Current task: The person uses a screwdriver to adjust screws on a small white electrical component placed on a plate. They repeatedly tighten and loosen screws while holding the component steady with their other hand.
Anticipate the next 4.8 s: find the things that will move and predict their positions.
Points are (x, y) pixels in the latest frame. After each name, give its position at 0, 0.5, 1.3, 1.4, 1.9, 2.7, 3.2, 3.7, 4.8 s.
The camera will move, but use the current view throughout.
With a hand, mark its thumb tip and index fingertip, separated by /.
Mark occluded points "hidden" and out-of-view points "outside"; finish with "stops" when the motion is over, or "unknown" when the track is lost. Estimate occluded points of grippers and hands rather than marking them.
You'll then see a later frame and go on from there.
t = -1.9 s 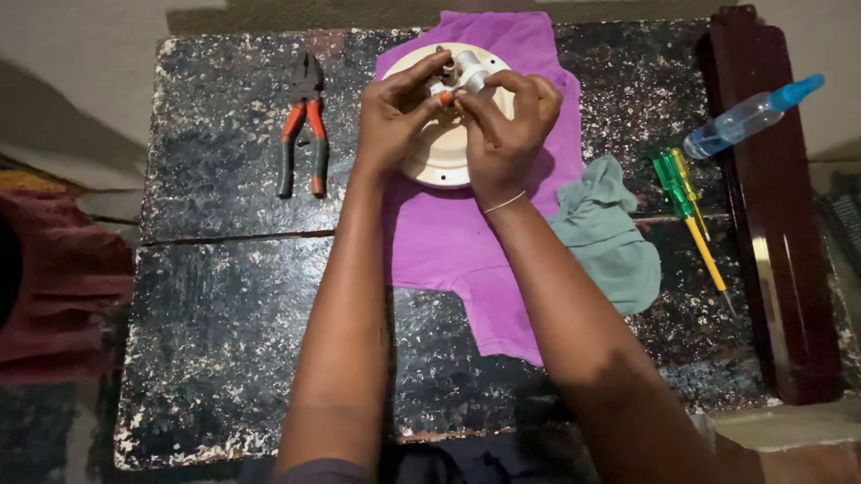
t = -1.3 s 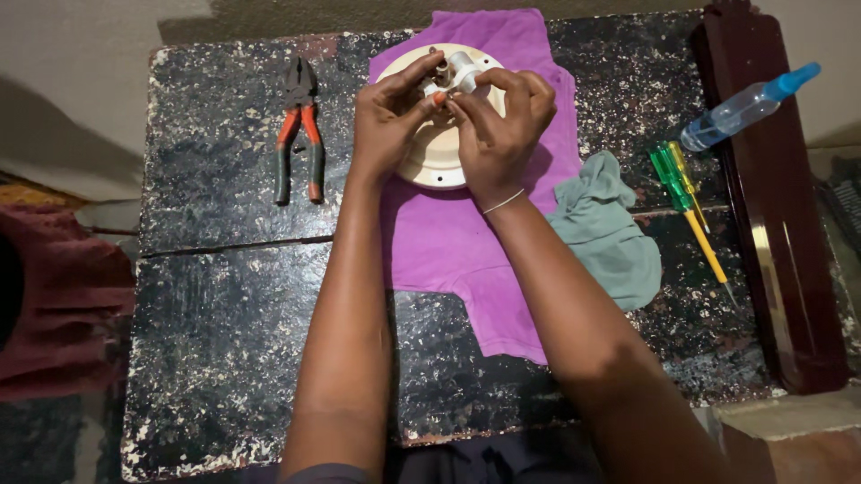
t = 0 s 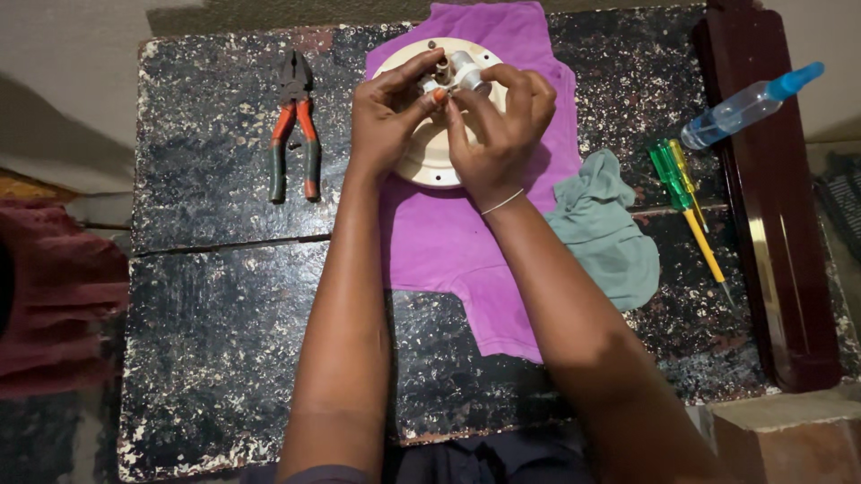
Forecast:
left hand: (443, 97)/(438, 54) (441, 94)/(437, 52) (441, 95)/(435, 51) (442, 94)/(437, 52) (441, 91)/(436, 50) (444, 91)/(440, 50) (444, 91)/(439, 50) (442, 91)/(437, 50) (442, 116)/(434, 73)

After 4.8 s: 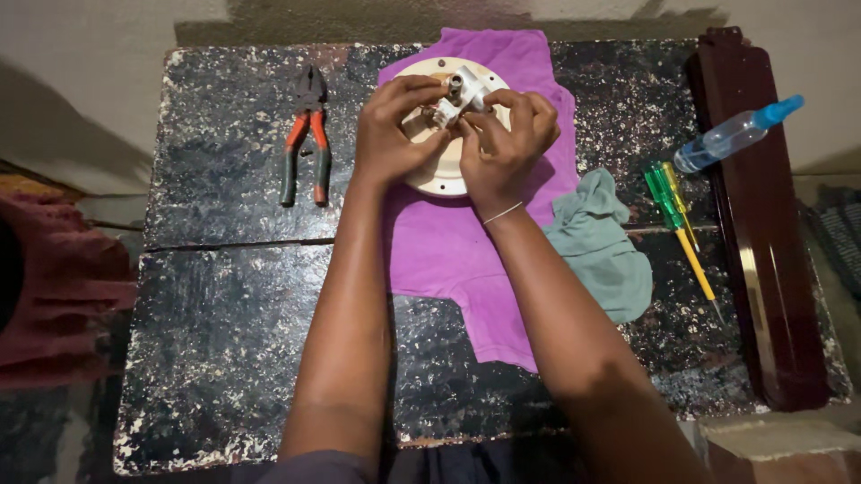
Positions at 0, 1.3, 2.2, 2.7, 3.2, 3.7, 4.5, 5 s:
left hand: (450, 133)/(444, 93) (451, 98)/(448, 74) (448, 100)/(447, 73) (447, 98)/(447, 75) (448, 98)/(447, 75) (448, 98)/(447, 75) (450, 97)/(447, 76) (457, 97)/(449, 75)

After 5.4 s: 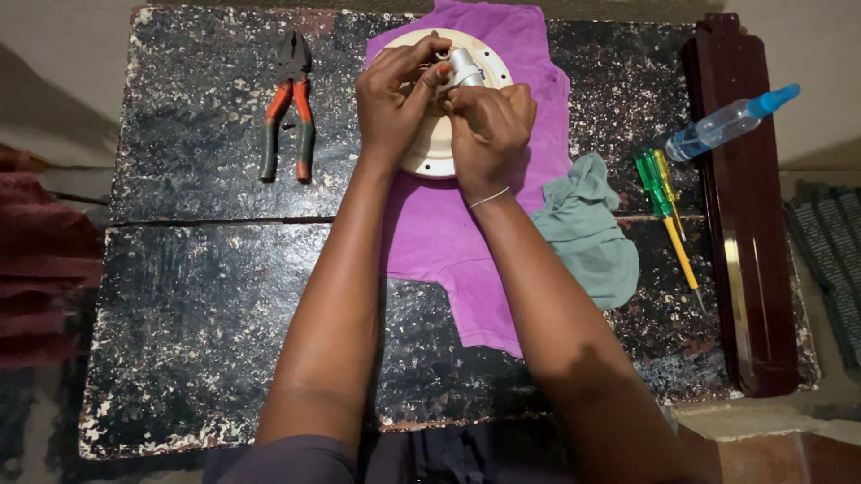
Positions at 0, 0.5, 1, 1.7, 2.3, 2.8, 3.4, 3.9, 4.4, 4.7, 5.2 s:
right hand: (448, 107)/(453, 101) (450, 103)/(463, 107) (447, 106)/(455, 99) (447, 106)/(453, 92) (447, 101)/(453, 82) (449, 102)/(456, 92) (445, 103)/(450, 96) (440, 102)/(443, 97) stops

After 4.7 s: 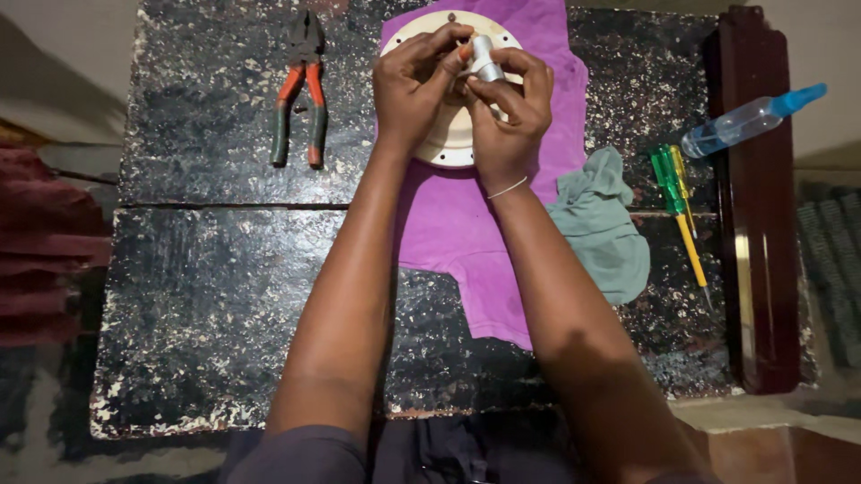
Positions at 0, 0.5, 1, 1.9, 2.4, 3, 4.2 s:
left hand: (465, 51)/(465, 28) (466, 50)/(467, 30) (463, 48)/(466, 26) (466, 48)/(467, 25) (466, 45)/(467, 22) (466, 47)/(466, 23) (474, 75)/(468, 20)

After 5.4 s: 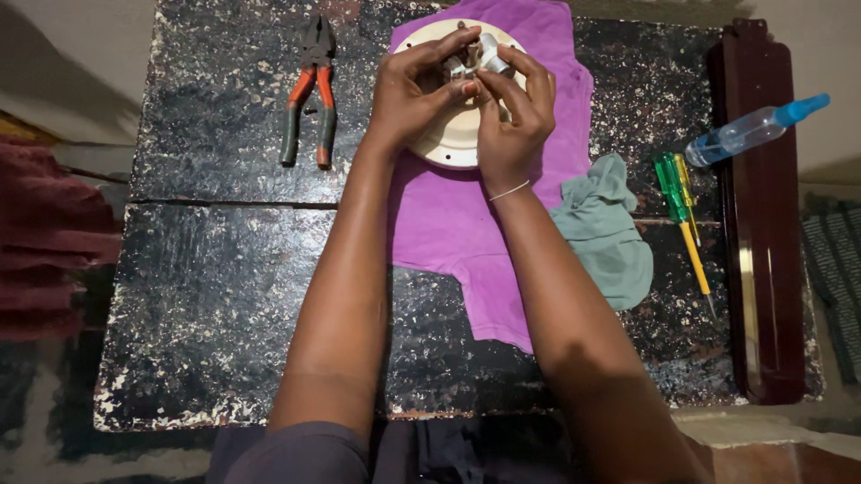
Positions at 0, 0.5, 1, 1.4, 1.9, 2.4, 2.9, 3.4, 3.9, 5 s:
green-handled screwdriver with yellow shaft: (683, 226) (683, 226) (683, 226) (683, 226) (683, 226) (671, 208) (664, 218) (833, 184) (547, 194) (503, 194)
left hand: (479, 90)/(475, 26) (471, 108)/(476, 29) (478, 107)/(476, 33) (477, 98)/(476, 34) (472, 91)/(470, 30) stops
right hand: (477, 86)/(481, 72) (479, 87)/(484, 74) (476, 89)/(481, 72) (473, 92)/(480, 78) (550, 96)/(555, 79) (674, 212)/(687, 211) (678, 216)/(686, 210) (840, 183)/(823, 162) (527, 173)/(534, 119) (479, 145)/(485, 120)

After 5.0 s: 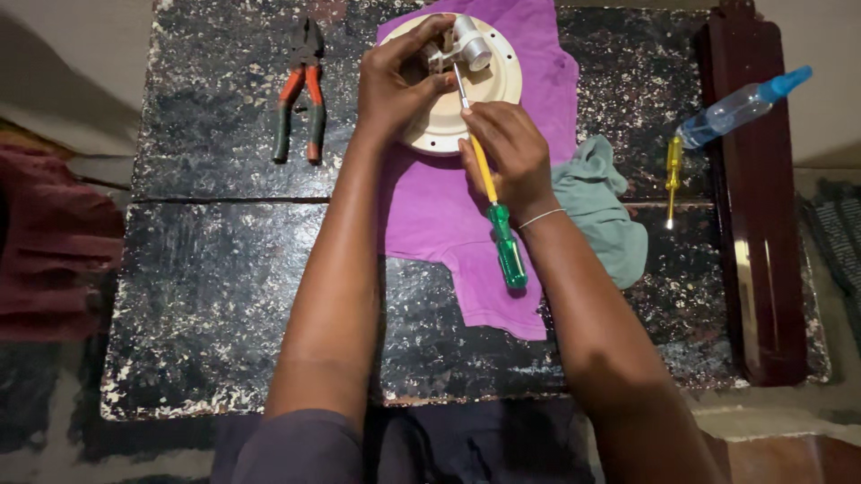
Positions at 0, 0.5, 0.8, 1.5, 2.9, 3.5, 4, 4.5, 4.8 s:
silver-white capacitor with metal bracket: (468, 46) (471, 44) (468, 44) (463, 46) (460, 44) (485, 39) (478, 43) (435, 55) (337, 66)
green-handled screwdriver with yellow shaft: (490, 188) (522, 147) (538, 140) (495, 143) (515, 152) (534, 149) (525, 155) (472, 165) (382, 176)
left hand: (455, 86)/(448, 19) (459, 85)/(455, 23) (458, 80)/(451, 15) (455, 86)/(443, 14) (457, 79)/(443, 30) (470, 74)/(463, 20) (468, 75)/(461, 23) (426, 85)/(413, 45) (336, 104)/(311, 63)
right hand: (466, 140)/(470, 113) (516, 76)/(532, 49) (532, 79)/(550, 37) (473, 94)/(493, 68) (471, 102)/(483, 72) (500, 90)/(506, 64) (487, 99)/(495, 74) (432, 110)/(437, 83) (339, 140)/(338, 109)

